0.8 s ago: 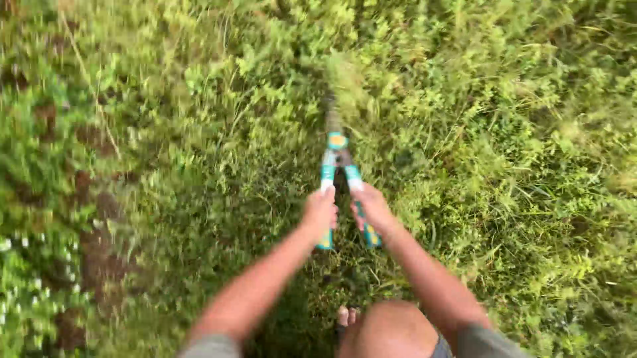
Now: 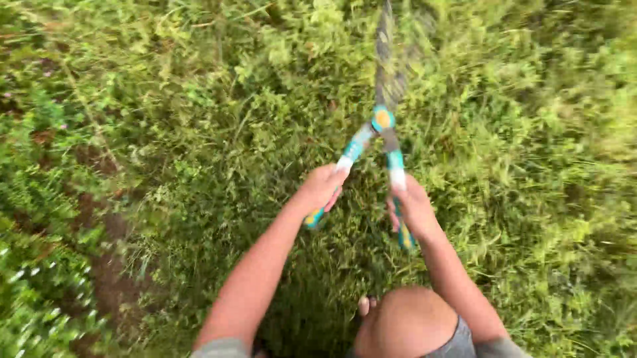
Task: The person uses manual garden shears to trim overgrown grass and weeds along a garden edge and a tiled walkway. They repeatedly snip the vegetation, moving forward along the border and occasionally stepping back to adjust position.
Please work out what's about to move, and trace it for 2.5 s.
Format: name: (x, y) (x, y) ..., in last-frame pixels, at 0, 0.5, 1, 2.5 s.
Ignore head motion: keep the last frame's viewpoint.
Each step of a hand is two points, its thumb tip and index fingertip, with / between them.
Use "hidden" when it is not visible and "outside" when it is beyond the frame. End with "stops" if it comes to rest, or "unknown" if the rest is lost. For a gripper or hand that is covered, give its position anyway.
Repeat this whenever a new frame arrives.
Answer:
teal-handled garden shears: (383, 121) (413, 188) (432, 162) (287, 141)
left hand: (344, 171)/(341, 185) (392, 228)/(393, 238) (402, 191)/(400, 200) (248, 172)/(243, 184)
right hand: (391, 185)/(391, 184) (413, 238)/(407, 246) (422, 202)/(419, 212) (339, 154)/(340, 158)

